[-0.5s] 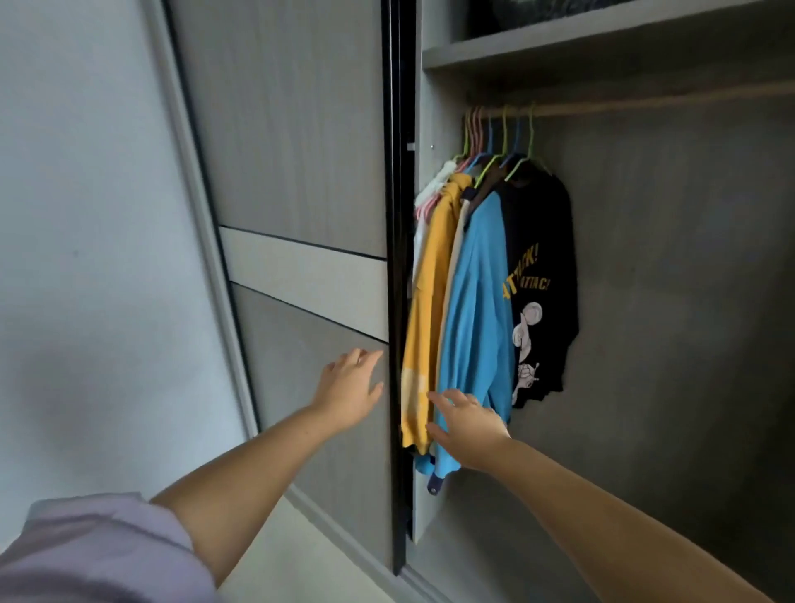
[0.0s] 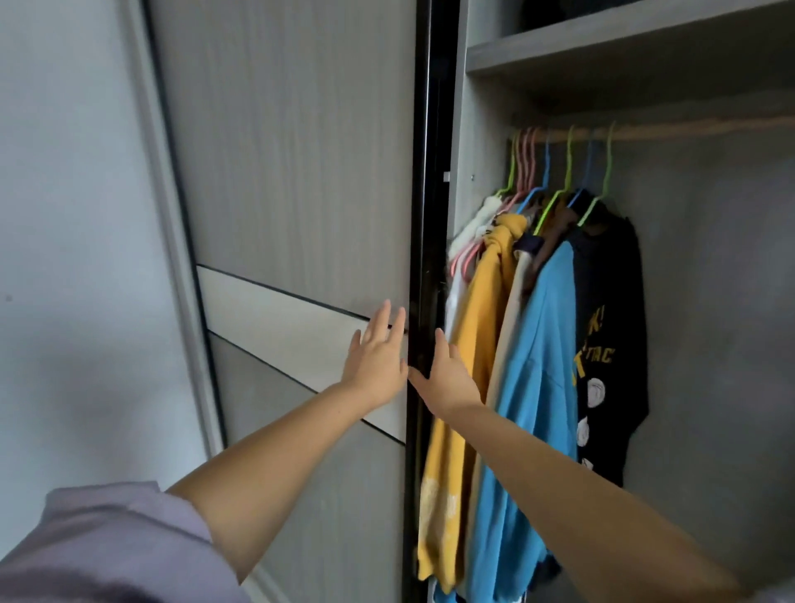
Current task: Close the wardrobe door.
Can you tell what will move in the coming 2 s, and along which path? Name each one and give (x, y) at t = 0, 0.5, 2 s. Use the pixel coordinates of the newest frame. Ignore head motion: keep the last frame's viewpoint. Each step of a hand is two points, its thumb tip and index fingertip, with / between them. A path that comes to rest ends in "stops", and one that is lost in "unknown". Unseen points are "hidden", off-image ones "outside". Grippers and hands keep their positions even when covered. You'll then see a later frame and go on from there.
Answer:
grey sliding wardrobe door with white stripe: (296, 346) (290, 332) (529, 438)
left hand: (401, 358)/(401, 304) (403, 360)/(417, 304) (733, 526)/outside
right hand: (408, 365)/(438, 324) (418, 357)/(448, 327) outside

